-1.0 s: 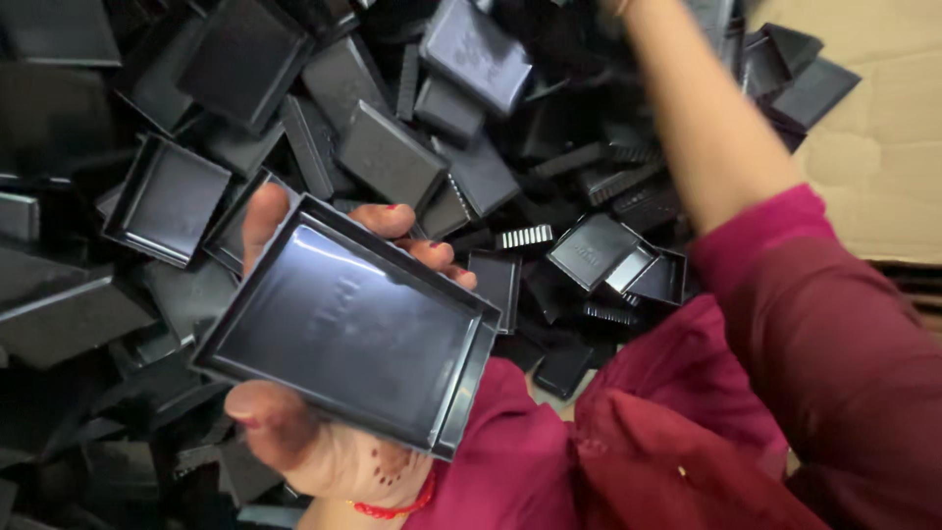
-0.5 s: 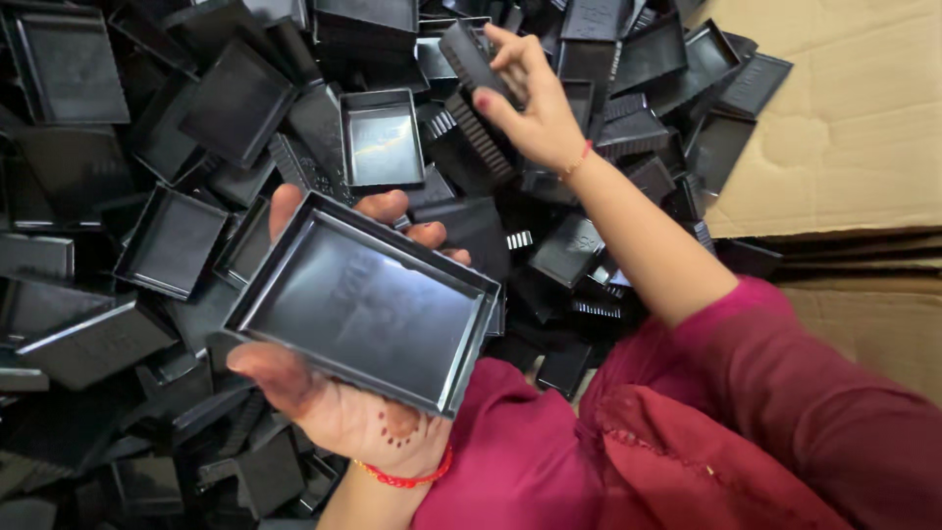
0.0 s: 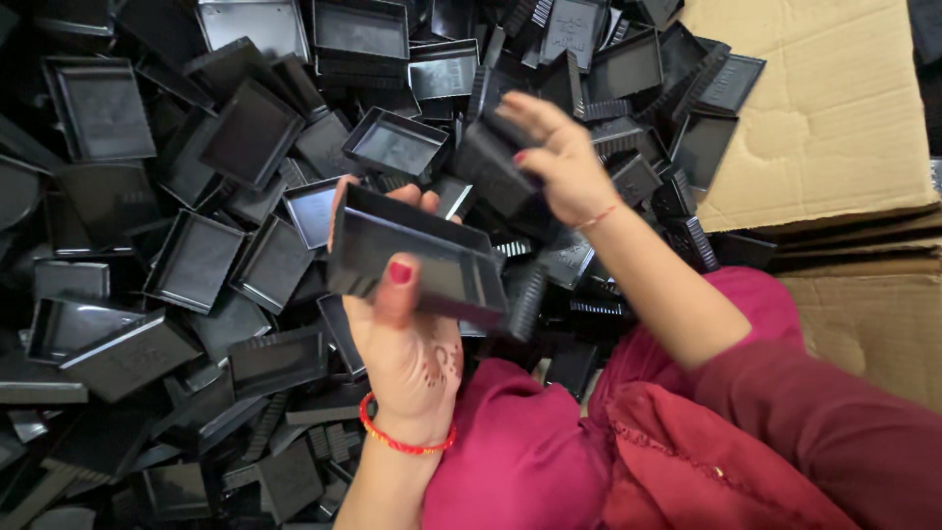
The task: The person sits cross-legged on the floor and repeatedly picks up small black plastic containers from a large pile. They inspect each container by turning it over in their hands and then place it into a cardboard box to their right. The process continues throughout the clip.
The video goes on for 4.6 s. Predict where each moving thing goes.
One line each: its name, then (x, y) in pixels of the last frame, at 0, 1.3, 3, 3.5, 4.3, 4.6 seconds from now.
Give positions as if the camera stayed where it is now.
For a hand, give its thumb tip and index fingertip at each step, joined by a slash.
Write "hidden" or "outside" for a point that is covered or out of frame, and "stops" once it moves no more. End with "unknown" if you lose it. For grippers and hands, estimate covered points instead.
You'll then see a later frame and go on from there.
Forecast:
black plastic tray with ribbed sides: (418, 261) (547, 236) (500, 216) (623, 251) (509, 134) (560, 132)
black plastic container half: (497, 165) (615, 223) outside hidden hidden hidden
black plastic container half: hidden hidden hidden (610, 176) (576, 135) (644, 81)
left hand: (404, 259)/(350, 185) (591, 273)/(554, 157) (521, 186)/(458, 124) (494, 372)/(360, 178) (560, 148)/(472, 57) (623, 146)/(542, 46)
right hand: (517, 164)/(503, 104) (659, 255)/(658, 175) outside (617, 214)/(623, 176) (592, 109)/(612, 92) (655, 118)/(689, 83)

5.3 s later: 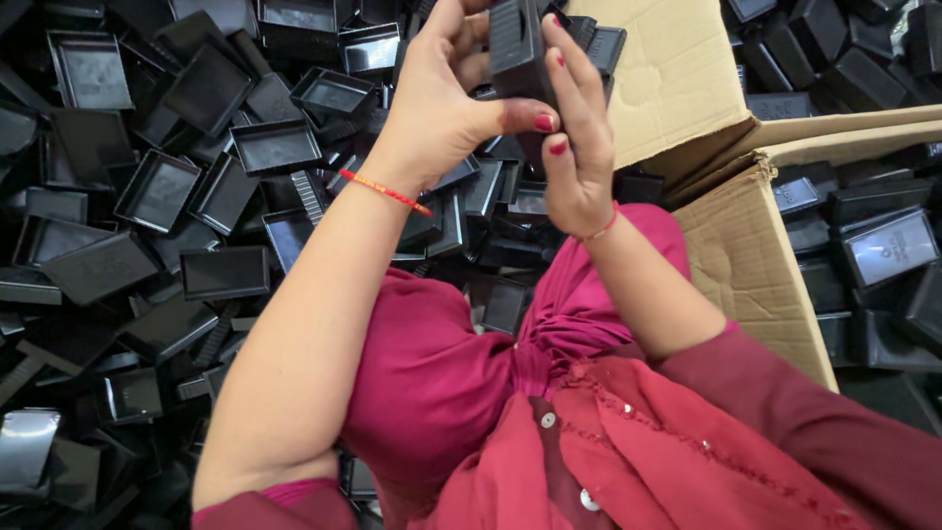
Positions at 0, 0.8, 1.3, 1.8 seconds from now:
black plastic tray with ribbed sides: (514, 62) (580, 138) hidden hidden
black plastic container half: (542, 66) (591, 132) hidden hidden
left hand: (546, 123)/outside (518, 35)/(516, 58) unknown
right hand: (548, 141)/(552, 50) (600, 191)/(630, 123) unknown

